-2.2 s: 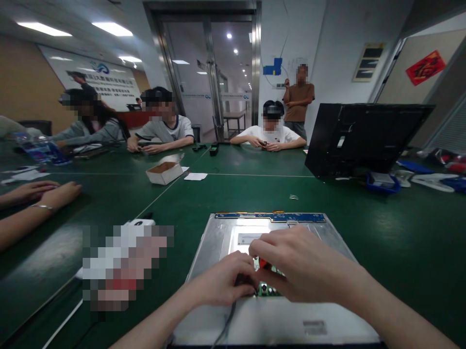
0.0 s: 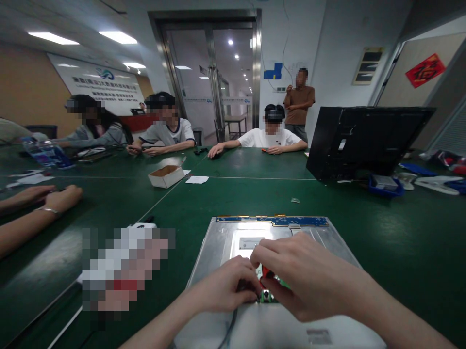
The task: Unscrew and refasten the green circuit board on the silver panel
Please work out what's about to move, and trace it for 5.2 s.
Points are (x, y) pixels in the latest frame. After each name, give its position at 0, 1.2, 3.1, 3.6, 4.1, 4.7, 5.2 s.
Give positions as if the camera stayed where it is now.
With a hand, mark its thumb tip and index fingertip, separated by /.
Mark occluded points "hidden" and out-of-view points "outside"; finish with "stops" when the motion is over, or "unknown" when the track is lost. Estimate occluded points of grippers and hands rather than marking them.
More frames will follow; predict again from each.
right hand: (267, 285)/(267, 278) (262, 291)/(265, 280) (267, 293)/(266, 282) (254, 288)/(265, 275) (256, 284)/(262, 277) (259, 277)/(265, 273) (258, 277)/(263, 273)

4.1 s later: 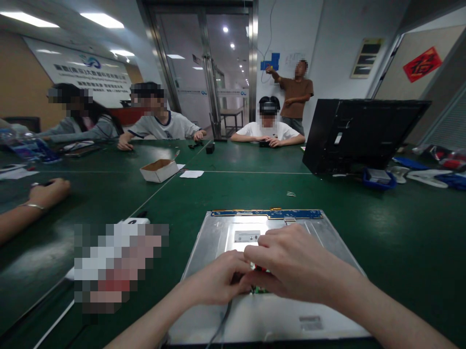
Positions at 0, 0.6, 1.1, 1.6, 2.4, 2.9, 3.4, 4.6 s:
right hand: (249, 277)/(256, 270) (252, 270)/(258, 265) (251, 269)/(256, 266) (248, 277)/(255, 264) (260, 280)/(260, 270) (264, 283)/(260, 271) (261, 283)/(260, 270) (261, 278)/(259, 265)

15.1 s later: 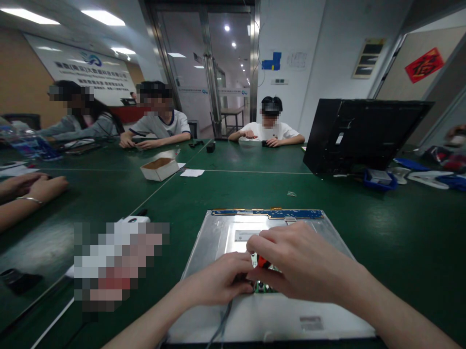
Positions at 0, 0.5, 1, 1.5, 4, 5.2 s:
red and black screwdriver: (263, 262) (265, 257) (262, 260) (262, 261) (291, 256) (290, 255)
right hand: (255, 272)/(258, 262) (255, 265)/(262, 258) (252, 271)/(258, 261) (252, 272)/(258, 261) (281, 267)/(289, 261) (280, 265)/(286, 260)

